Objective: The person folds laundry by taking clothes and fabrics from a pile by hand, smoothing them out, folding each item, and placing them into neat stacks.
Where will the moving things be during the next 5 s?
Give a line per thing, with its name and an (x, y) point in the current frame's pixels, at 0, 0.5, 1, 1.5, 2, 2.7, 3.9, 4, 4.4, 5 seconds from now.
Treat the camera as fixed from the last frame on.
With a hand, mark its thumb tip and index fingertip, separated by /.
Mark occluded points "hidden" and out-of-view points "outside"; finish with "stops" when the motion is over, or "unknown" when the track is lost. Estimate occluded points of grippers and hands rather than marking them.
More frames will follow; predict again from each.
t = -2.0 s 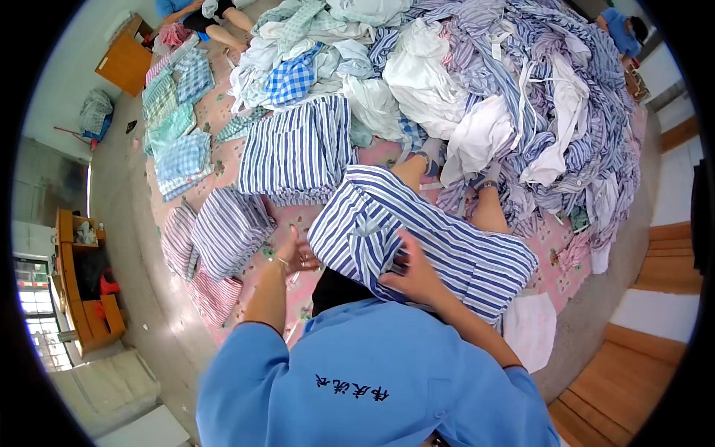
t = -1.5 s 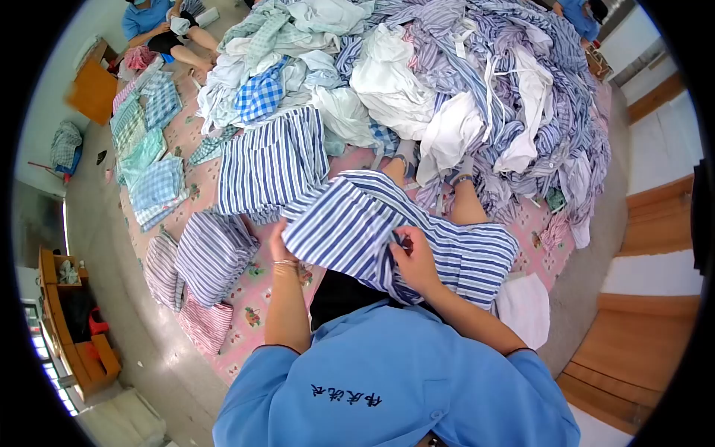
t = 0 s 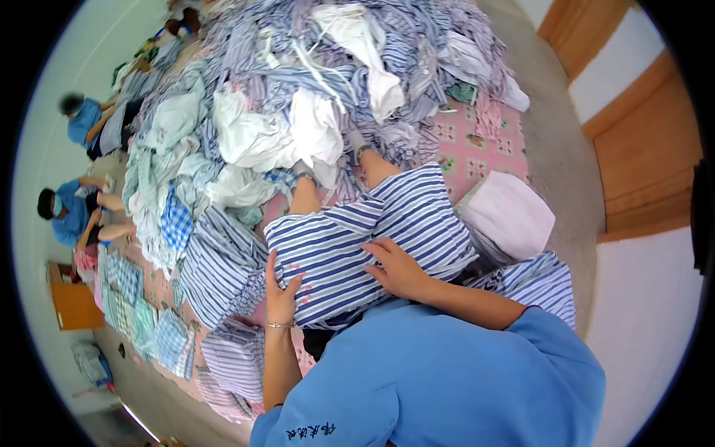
blue and white striped shirt: (363, 246) (424, 224) (416, 223) (184, 224) (223, 268) (218, 259) stops
white garment with ties: (363, 54) (363, 54) (363, 54) (363, 54) (363, 54) (354, 41) (353, 91) (358, 128) (311, 241) (207, 111)
left hand: (302, 278)/(277, 252) (419, 260)/(423, 238) (398, 218)/(394, 218) (182, 249)/(186, 243) (218, 309)/(225, 334) (212, 246)/(198, 247) (355, 185)/(355, 179) (344, 271)/(350, 258) (219, 323)/(217, 308) unknown
right hand: (370, 269)/(365, 246) (478, 245)/(464, 246) (464, 238)/(472, 222) (426, 218)/(422, 209) (375, 200)/(372, 196) (344, 71)/(350, 57) (394, 282)/(389, 277) (401, 251)/(394, 251) (343, 180)/(342, 167) (377, 90)/(386, 80)

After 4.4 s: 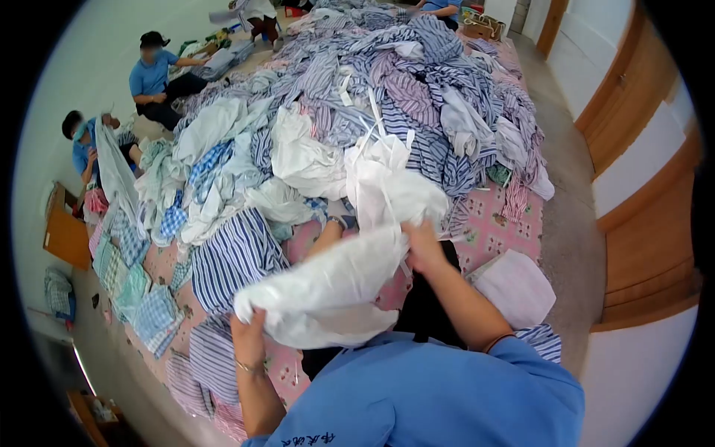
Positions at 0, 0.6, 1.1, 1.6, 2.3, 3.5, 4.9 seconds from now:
white garment with ties: (352, 266) (312, 125) (334, 117) (404, 139) (177, 109) (221, 157) (221, 157)
white cloth with red writing: (363, 173) (363, 173) (363, 173) (363, 173) (363, 173) (368, 168) (351, 213)
left hand: (260, 307)/(260, 294) (147, 72)/(159, 59) (172, 54)/(181, 47) (439, 189)/(432, 163) (214, 107)/(204, 103) (372, 196)/(357, 193) (328, 263)/(309, 234)
right hand: (401, 221)/(401, 211) (457, 161)/(462, 155) (489, 95)/(494, 94) (453, 55)/(424, 52) (455, 205)/(447, 209) (424, 248)/(426, 239) (364, 310)/(345, 305)

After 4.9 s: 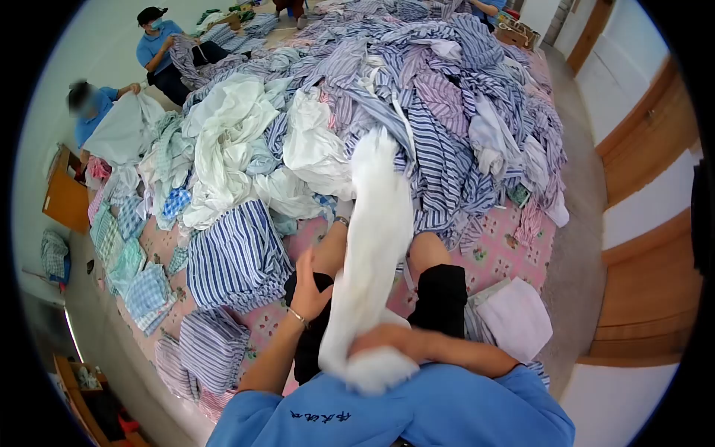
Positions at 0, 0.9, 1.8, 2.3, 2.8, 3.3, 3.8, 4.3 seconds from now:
white cloth with red writing: (372, 263) (396, 273) (362, 157) (356, 281) (319, 340) (320, 309) (340, 296) (358, 277)
left hand: (333, 283)/(316, 251) (370, 181)/(371, 167) (70, 190)/(66, 173) (201, 376)/(194, 372) (205, 326)/(199, 313) (296, 323)/(315, 323) (348, 325)/(352, 327) (279, 180)/(289, 170)
right hand: (370, 359)/(350, 350) (435, 230)/(448, 194) (630, 181)/(628, 165) (592, 306)/(592, 299) (510, 233)/(499, 226) (372, 366)/(375, 362) (371, 374)/(372, 370) (448, 291)/(442, 285)

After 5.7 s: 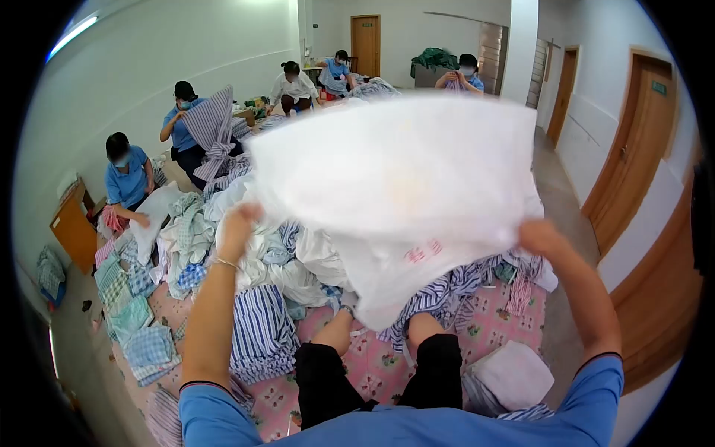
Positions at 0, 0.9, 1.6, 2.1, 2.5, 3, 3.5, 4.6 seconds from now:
white cloth with red writing: (397, 184) (364, 221) (379, 269) (403, 265) (422, 253) (368, 258) (383, 353) (371, 353)
left hand: (248, 213)/(248, 211) (197, 134)/(204, 132) (409, 171)/(412, 171) (389, 264)/(388, 244) (379, 281)/(372, 270) (282, 308)/(290, 297) (343, 408)/(348, 402) (270, 364)/(268, 365)
right hand: (529, 212)/(528, 203) (533, 131)/(537, 127) (399, 190)/(391, 169) (433, 146)/(428, 141) (437, 121)/(433, 117) (557, 190)/(551, 177) (553, 323)/(551, 316) (558, 316)/(557, 309)

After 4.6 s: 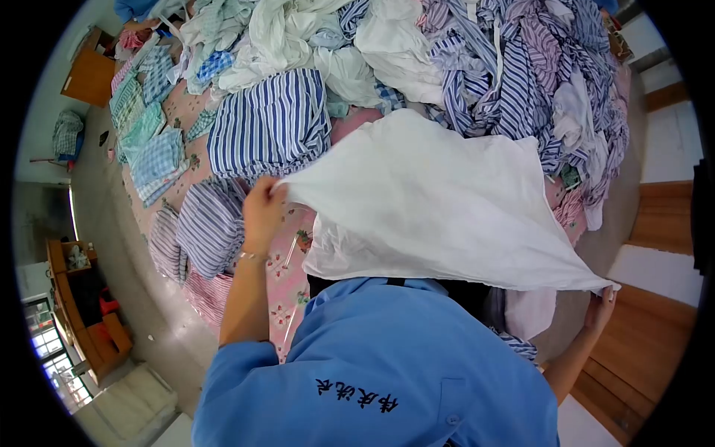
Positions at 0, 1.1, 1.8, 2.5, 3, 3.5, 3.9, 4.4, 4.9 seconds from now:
white cloth with red writing: (430, 203) (491, 53) (451, 211) (471, 325) (461, 250) (411, 226) (419, 219) (421, 227) (456, 87)
left hand: (285, 184)/(281, 186) outside (183, 248)/(184, 248) (97, 310)/(94, 283) (174, 148)/(173, 137) (266, 172)/(258, 176) (269, 166)/(274, 162) (328, 160)/(338, 164) (181, 57)/(186, 43)

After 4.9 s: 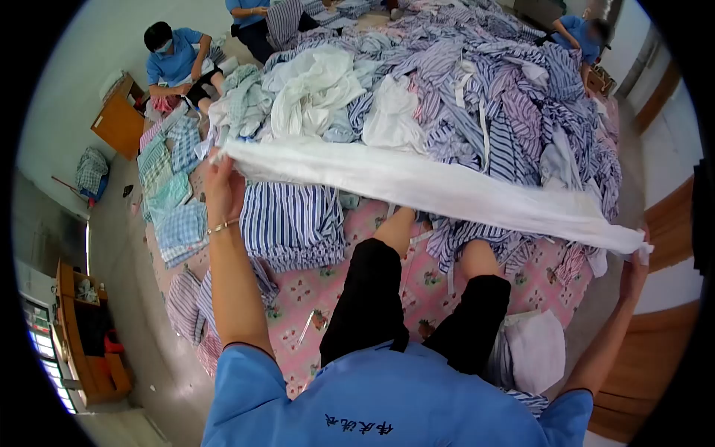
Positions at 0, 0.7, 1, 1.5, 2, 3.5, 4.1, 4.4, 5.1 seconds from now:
white cloth with red writing: (425, 188) (419, 283) (449, 278) (487, 300) (527, 257) (431, 297) (456, 258) (470, 258) (434, 318)
left hand: (227, 155)/(230, 143) (278, 283)/(277, 279) (346, 204)/(345, 191) (446, 267)/(442, 269) (465, 182)/(472, 181) (404, 243)/(398, 236) (432, 193)/(425, 193) (387, 268)/(392, 251) (361, 346)/(375, 335)
right hand: (639, 248)/(643, 229) (525, 331)/(525, 317) (412, 319)/(426, 290) (484, 341)/(485, 330) (561, 277)/(560, 266) (464, 278)/(477, 265) (526, 237)/(535, 226) (526, 304)/(531, 286) (486, 373)/(478, 358)

